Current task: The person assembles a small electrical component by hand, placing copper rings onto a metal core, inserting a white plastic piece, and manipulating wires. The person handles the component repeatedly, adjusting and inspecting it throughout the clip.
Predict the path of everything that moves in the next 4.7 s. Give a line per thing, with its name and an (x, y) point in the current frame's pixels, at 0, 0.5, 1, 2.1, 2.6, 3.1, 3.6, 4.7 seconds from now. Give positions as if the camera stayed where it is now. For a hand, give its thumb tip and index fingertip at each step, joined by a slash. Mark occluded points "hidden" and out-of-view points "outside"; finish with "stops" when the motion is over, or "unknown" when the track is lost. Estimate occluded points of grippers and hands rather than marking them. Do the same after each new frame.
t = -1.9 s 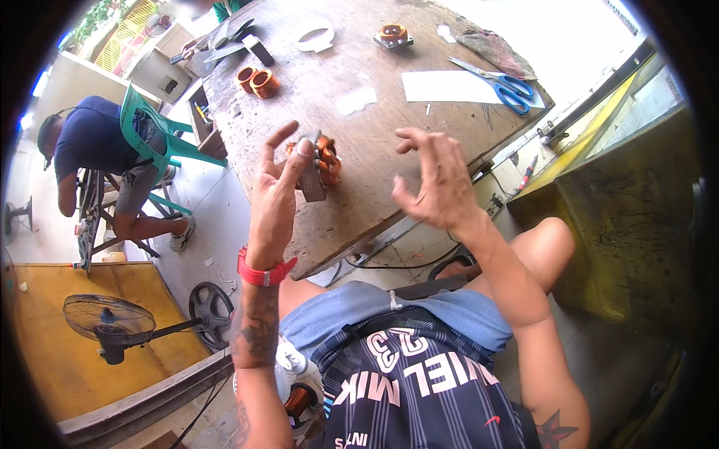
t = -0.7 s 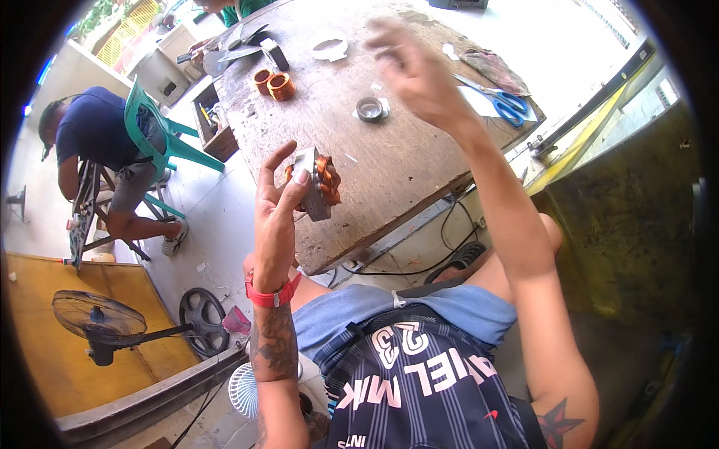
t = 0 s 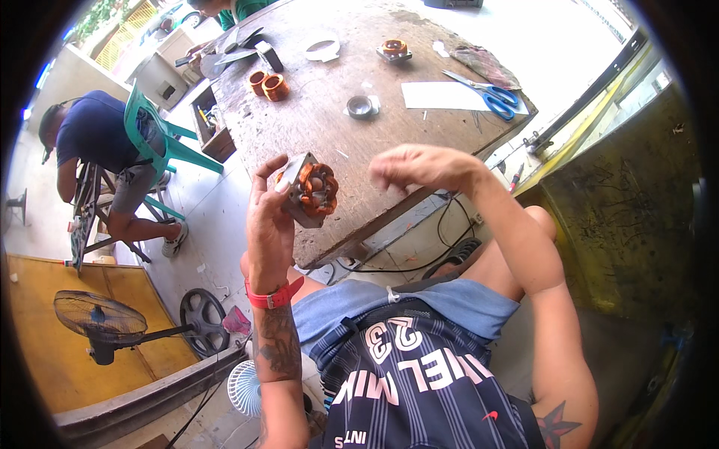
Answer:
metal stator core with copper windings: (308, 190) (337, 182) (340, 183) (337, 180) (335, 178) (332, 172) (335, 185) (334, 180)
left hand: (282, 185)/(282, 156) (347, 199)/(317, 171) (356, 207)/(341, 203) (343, 210)/(332, 193) (348, 203)/(333, 203) (311, 176)/(330, 174) (348, 213)/(328, 200) (319, 191)/(327, 180)
right hand: (376, 166)/(374, 186) (356, 217)/(366, 177) (350, 212)/(361, 186) (350, 208)/(353, 183) (352, 207)/(359, 187) (337, 185)/(343, 174) (351, 214)/(355, 186) (342, 210)/(344, 188)

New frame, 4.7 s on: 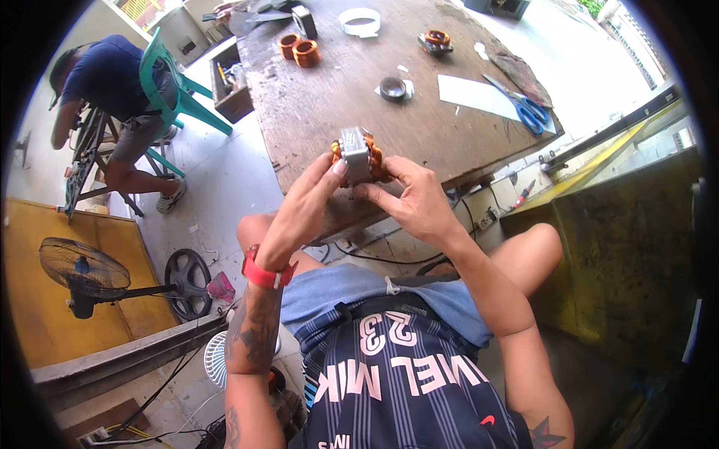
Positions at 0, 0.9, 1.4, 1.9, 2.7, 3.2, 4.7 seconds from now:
metal stator core with copper windings: (356, 157) (356, 161) (357, 157) hidden hidden (349, 180) (363, 164)
left hand: (339, 166)/(347, 157) (367, 183)/(350, 179) (355, 193)/(325, 129) (387, 197)/(388, 176) (421, 134)/(416, 68) (388, 106)/(372, 81) (202, 190)/(224, 190)
right hand: (359, 190)/(365, 168) (364, 198)/(377, 172) (375, 192)/(359, 164) (446, 183)/(435, 173) (381, 201)/(366, 218) (387, 207)/(374, 226) (360, 207)/(361, 130)

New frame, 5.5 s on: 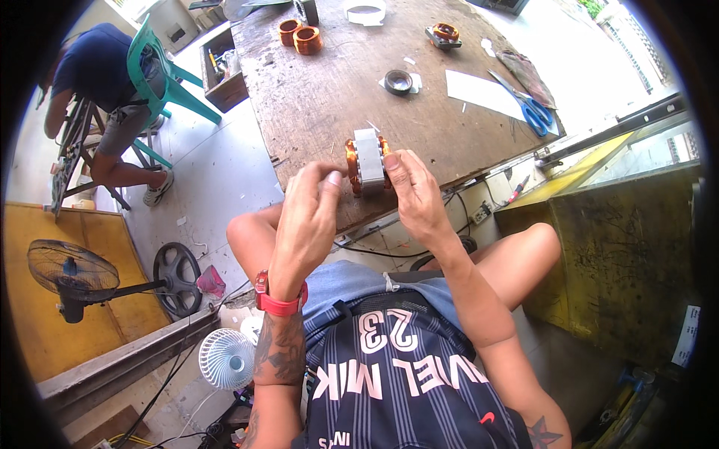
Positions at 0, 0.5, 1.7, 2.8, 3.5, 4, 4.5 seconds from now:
left hand: (341, 167)/(342, 167) (346, 151)/(366, 171) (340, 93)/(377, 128) (345, 166)/(359, 173) (364, 203)/(348, 176) (364, 195)/(348, 166) (343, 180)/(354, 180)
right hand: (392, 155)/(383, 168) (383, 143)/(378, 172) (429, 91)/(341, 94) (383, 162)/(371, 178) (377, 200)/(380, 162) (379, 198)/(378, 160) (382, 176)/(374, 177)

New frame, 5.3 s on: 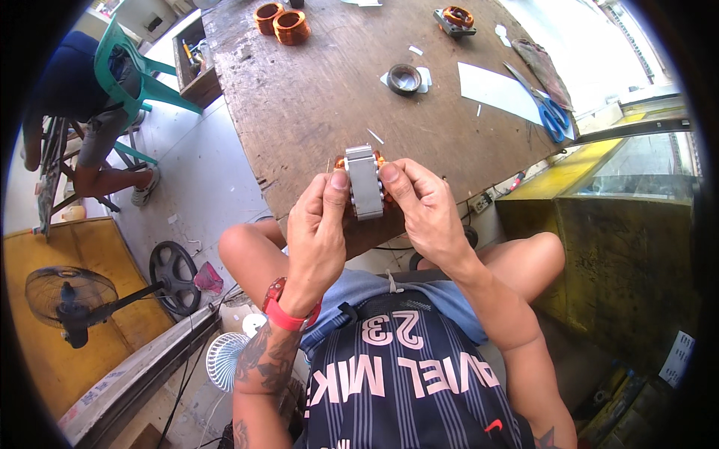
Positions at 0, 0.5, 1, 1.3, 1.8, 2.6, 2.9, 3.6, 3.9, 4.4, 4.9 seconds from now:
left hand: (337, 174)/(355, 190) (284, 87)/(330, 111) (315, 93)/(369, 114) (309, 98)/(341, 114) (339, 174)/(359, 173) (376, 219)/(347, 194) (355, 216)/(347, 186) (351, 189)/(354, 201) (338, 177)/(355, 194) (307, 81)/(350, 120) (345, 89)/(377, 133)
right hand: (384, 167)/(375, 190) (415, 74)/(370, 77) (404, 102)/(328, 93) (397, 88)/(364, 95) (383, 165)/(369, 184) (379, 221)/(383, 185) (384, 216)/(381, 182) (383, 183)/(375, 196) (384, 168)/(373, 193) (427, 89)/(356, 87) (430, 102)/(333, 95)

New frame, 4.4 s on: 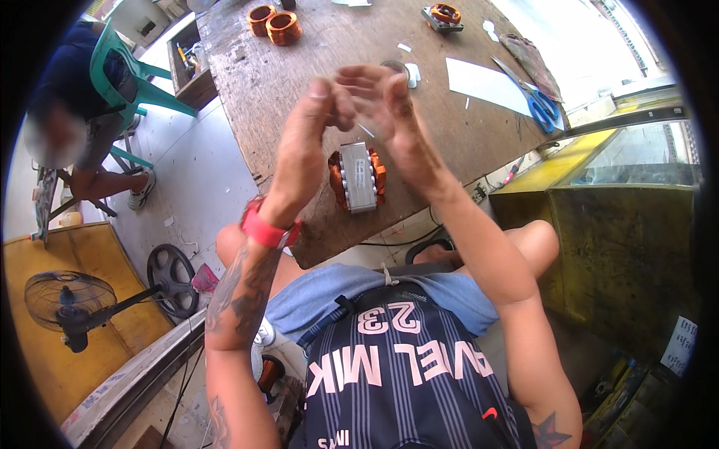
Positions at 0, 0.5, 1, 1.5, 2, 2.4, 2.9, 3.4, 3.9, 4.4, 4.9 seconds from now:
metal stator core with copper windings: (357, 177) (361, 177) (356, 174) (352, 161) (352, 174) (353, 173) (354, 175) stops
left hand: (299, 78)/(341, 114) (335, 85)/(367, 127) (333, 177)/(347, 182) (334, 197)/(335, 175) (365, 217)/(336, 184) (330, 203)/(345, 182) (339, 198)/(347, 198) (308, 173)/(342, 189) (326, 169)/(348, 189) (304, 159)/(332, 199) (299, 97)/(355, 134)
right hand: (413, 82)/(346, 83) (415, 94)/(325, 91) (382, 171)/(370, 190) (377, 191)/(374, 174) (372, 214)/(375, 183) (383, 193)/(368, 183) (376, 195)/(371, 189) (381, 189)/(374, 179) (371, 157)/(362, 184) (385, 144)/(378, 169) (412, 91)/(312, 87)

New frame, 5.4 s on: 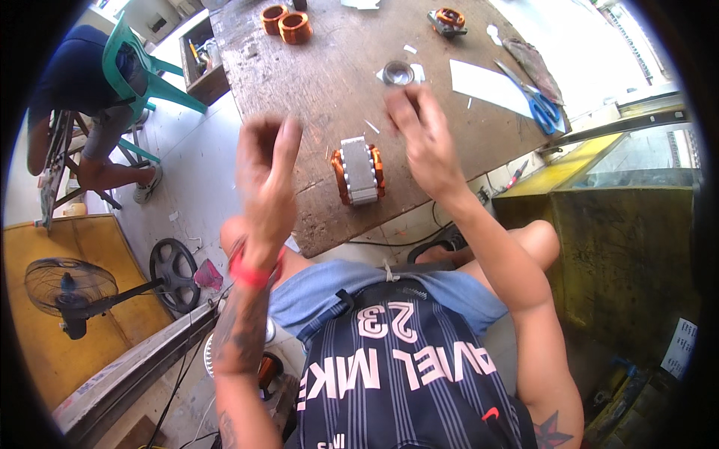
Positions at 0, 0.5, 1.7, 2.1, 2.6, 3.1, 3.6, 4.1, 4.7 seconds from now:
metal stator core with copper windings: (358, 171) (355, 157) (348, 171) (351, 162) (356, 150) (352, 166) stops
left hand: (297, 113)/(311, 115) (334, 182)/(338, 166) (346, 194)/(346, 149) (418, 140)/(415, 81) (387, 170)/(376, 138) (438, 354)/(442, 318) (345, 206)/(349, 176) (200, 172)/(209, 159) (380, 72)/(402, 62)
right hand: (396, 90)/(367, 99) (377, 172)/(365, 164) (385, 196)/(377, 140) (422, 212)/(421, 210) (424, 247)/(418, 217) (379, 186)/(346, 213) (423, 223)/(411, 246) (404, 186)/(381, 180) (470, 87)/(464, 74)

